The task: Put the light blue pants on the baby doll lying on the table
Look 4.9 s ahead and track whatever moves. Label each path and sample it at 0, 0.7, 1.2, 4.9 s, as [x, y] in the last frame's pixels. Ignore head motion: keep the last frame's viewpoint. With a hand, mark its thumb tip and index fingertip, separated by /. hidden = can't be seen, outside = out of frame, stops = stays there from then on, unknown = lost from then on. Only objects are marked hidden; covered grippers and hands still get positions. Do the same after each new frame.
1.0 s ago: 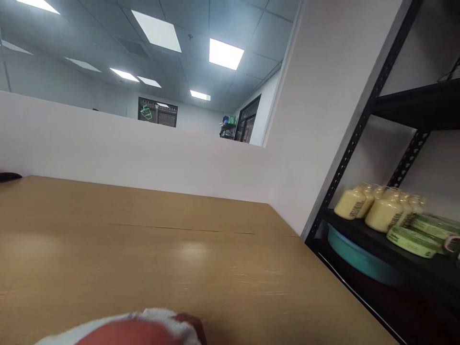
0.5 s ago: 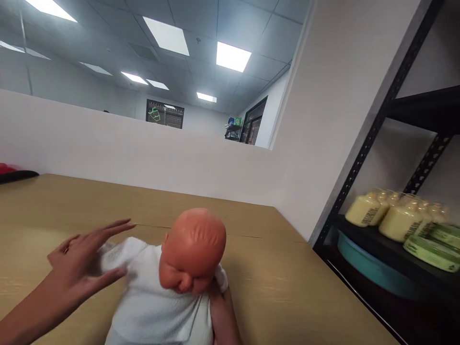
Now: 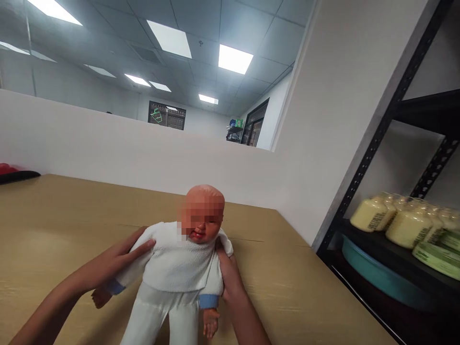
baby doll in white outfit: [176, 273] [187, 242] [193, 230] [183, 234]
left hand: [154, 240]/[159, 228] [191, 206]/[198, 190] [200, 196]/[200, 193] [171, 287]/[160, 291]
right hand: [216, 239]/[209, 238] [213, 220]/[211, 219] [217, 228]/[216, 224] [254, 249]/[258, 250]

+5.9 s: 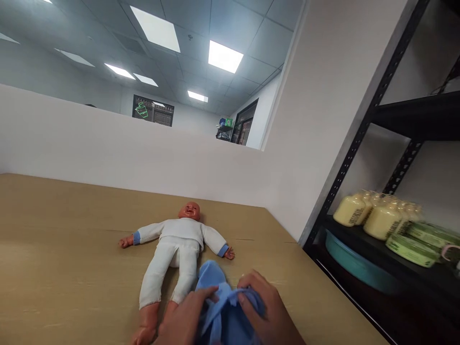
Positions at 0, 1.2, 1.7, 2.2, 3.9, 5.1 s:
light blue pants: [224, 314] [201, 288] [188, 296] [176, 298] hidden [164, 281]
right hand: [240, 293]/[239, 299] [208, 249]/[211, 247] [206, 288]/[196, 273] [191, 313]/[181, 273] unknown

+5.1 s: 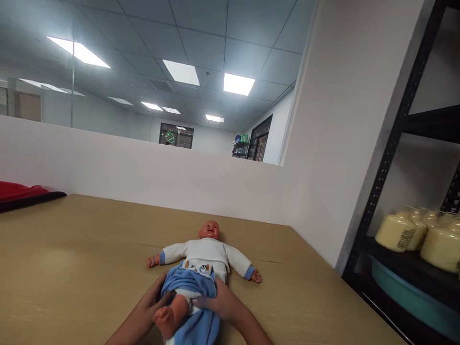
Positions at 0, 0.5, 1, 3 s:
light blue pants: [194, 297] [194, 301] [202, 306] [209, 295]
left hand: [175, 288]/[177, 271] [169, 300]/[180, 287] [173, 284]/[181, 282] [211, 289]/[217, 284]
right hand: [191, 306]/[193, 279] [199, 303]/[197, 283] [217, 312]/[208, 286] [222, 304]/[215, 294]

